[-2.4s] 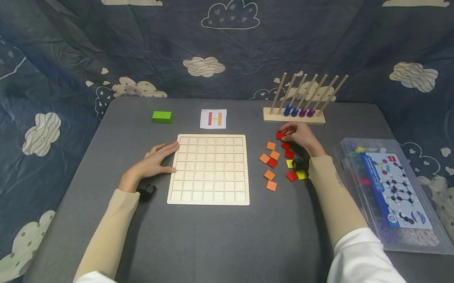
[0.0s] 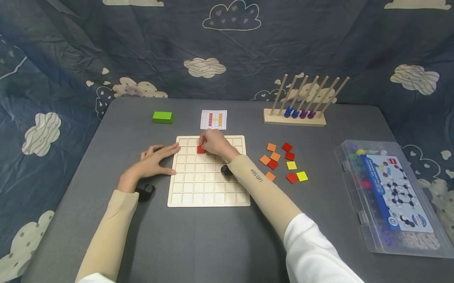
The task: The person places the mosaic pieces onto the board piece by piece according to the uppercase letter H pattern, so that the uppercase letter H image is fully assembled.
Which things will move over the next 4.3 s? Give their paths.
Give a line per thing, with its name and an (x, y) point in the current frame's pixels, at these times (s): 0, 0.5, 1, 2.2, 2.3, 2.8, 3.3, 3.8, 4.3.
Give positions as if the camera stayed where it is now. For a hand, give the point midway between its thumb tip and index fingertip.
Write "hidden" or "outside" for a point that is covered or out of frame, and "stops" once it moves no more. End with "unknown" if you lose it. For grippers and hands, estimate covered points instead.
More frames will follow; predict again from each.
red square tile: (287, 147) (287, 147) hidden (287, 147) (287, 147) (288, 146) (261, 147) (226, 150) (203, 157)
right hand: (210, 146) (219, 143) (265, 136) (292, 144) (292, 145) (294, 144) (267, 142) (233, 146) (210, 153)

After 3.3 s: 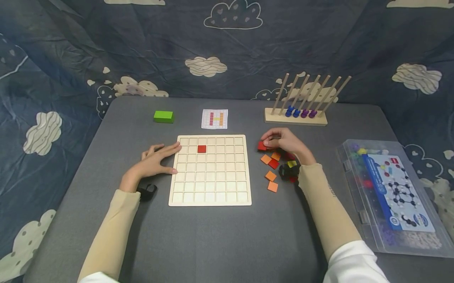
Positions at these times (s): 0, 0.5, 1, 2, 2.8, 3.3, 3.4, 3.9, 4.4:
red square tile: (262, 146) (227, 150) (204, 157) stops
red square tile: (290, 156) (290, 156) (290, 156) (290, 156) (290, 156) (290, 156) (290, 156) (289, 155) (272, 149)
right hand: (268, 141) (234, 146) (211, 153) (220, 149) (289, 141) (295, 150) (295, 152) (295, 152) (279, 146)

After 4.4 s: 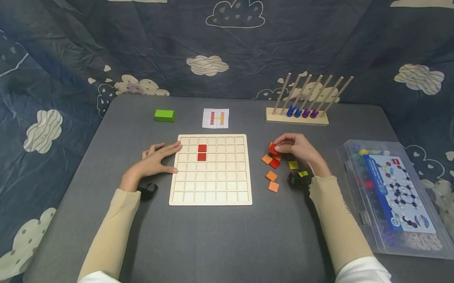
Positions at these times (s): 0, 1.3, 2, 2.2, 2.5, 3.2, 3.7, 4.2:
red square tile: (273, 149) (203, 163) stops
right hand: (280, 146) (211, 160) (211, 162) (212, 162) (228, 154) (276, 152) (280, 161) (280, 164)

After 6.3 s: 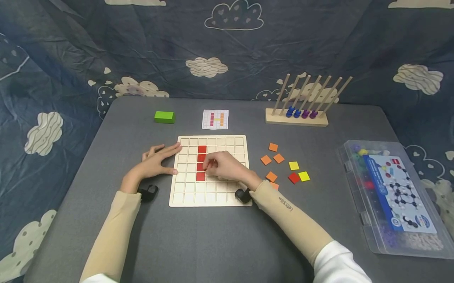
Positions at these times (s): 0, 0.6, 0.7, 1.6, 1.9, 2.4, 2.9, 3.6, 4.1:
red square tile: (294, 178) (294, 178) (294, 178) (293, 177) (293, 178) (294, 178) (274, 178) (208, 185) (199, 187)
right hand: (213, 171) (275, 163) (285, 163) (300, 176) (298, 177) (297, 178) (279, 174) (216, 180) (210, 181)

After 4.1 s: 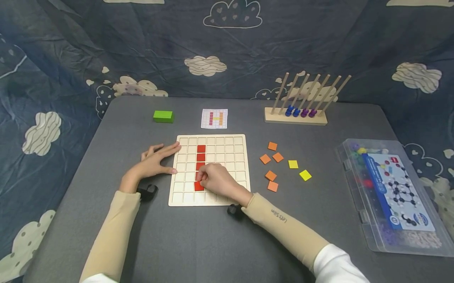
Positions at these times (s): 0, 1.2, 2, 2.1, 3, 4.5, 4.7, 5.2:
yellow square tile: (293, 164) hidden (292, 164) (292, 164) (285, 161) (210, 166) stops
right hand: (209, 181) (276, 156) (298, 159) (298, 161) (292, 158) (219, 163) (219, 163) (234, 160)

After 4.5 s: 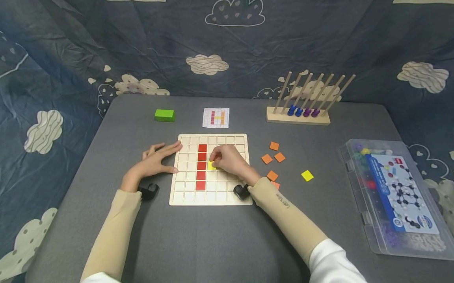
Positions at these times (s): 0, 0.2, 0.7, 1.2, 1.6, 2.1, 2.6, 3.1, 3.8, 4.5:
yellow square tile: (307, 175) (307, 175) (307, 175) (307, 175) (307, 175) (305, 175) (304, 175) (292, 171) (245, 161) (222, 166)
right hand: (221, 163) (221, 162) (235, 160) (280, 160) (307, 163) (310, 170) (308, 174) (296, 167) (251, 155) (231, 161)

